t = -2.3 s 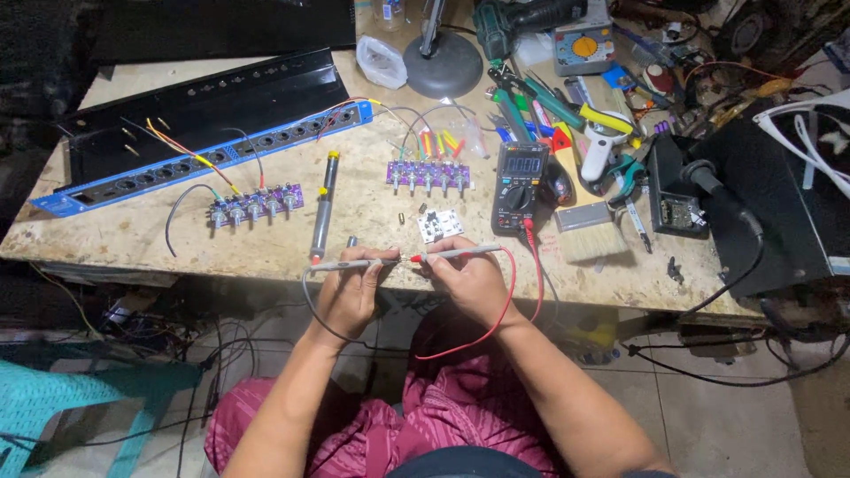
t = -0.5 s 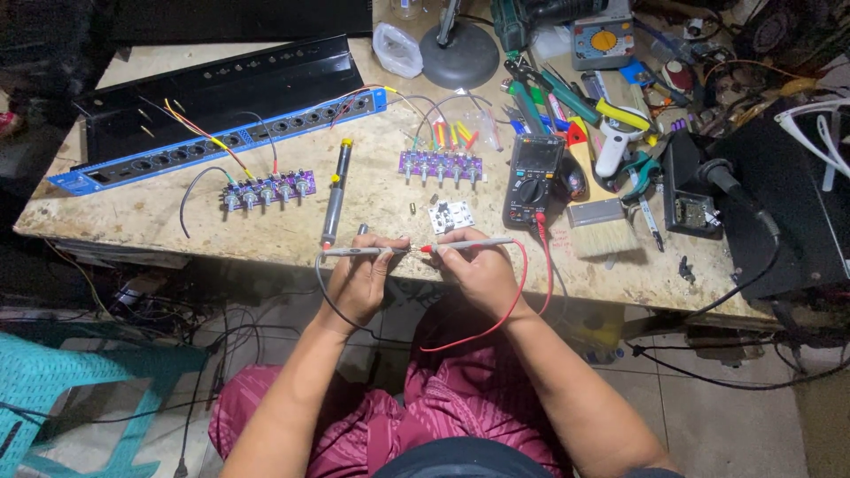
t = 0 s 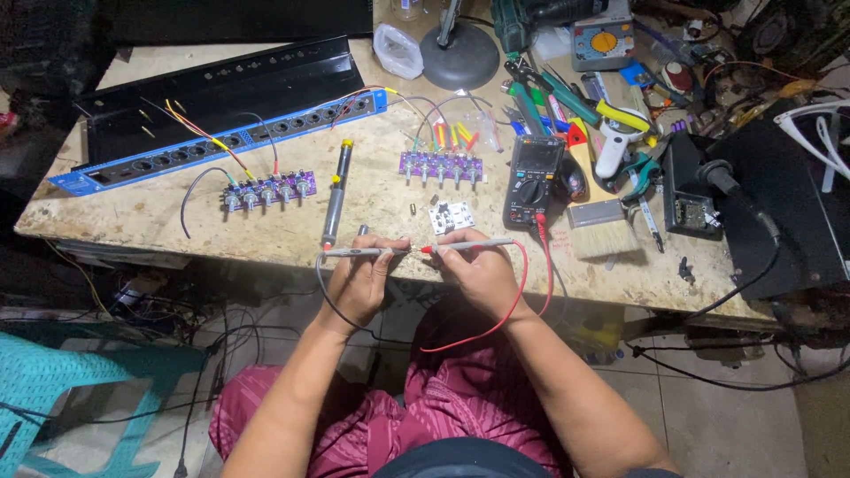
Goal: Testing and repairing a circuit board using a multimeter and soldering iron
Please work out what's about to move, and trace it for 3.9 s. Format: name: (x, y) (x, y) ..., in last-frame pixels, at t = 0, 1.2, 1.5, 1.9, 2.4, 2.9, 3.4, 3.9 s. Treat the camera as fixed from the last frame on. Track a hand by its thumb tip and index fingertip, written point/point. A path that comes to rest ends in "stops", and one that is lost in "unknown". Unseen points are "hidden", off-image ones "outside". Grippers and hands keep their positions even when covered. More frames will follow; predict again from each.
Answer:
grey multimeter probe with red tip and lead: (466, 244) (466, 244) (467, 243) (472, 246) (419, 255) (488, 257) (600, 261) (520, 373)
grey multimeter probe with black lead: (363, 251) (363, 251) (363, 251) (350, 249) (318, 314) (299, 366) (345, 366) hidden
small dark capacitor: hidden hidden hidden (398, 248) (402, 240) (470, 237) (573, 237) (539, 255)
left hand: (389, 247)/(389, 245) (390, 248)/(391, 244) (391, 246)/(391, 244) (381, 244)/(379, 243) (337, 292)/(335, 287) (323, 339)/(321, 330) (360, 337)/(363, 321) (486, 337)/(497, 318)
right hand: (440, 252)/(439, 245) (440, 251)/(438, 244) (441, 251)/(439, 245) (448, 243)/(444, 233) (391, 252)/(405, 236) (462, 247)/(472, 244) (573, 244)/(594, 240) (504, 370)/(496, 354)

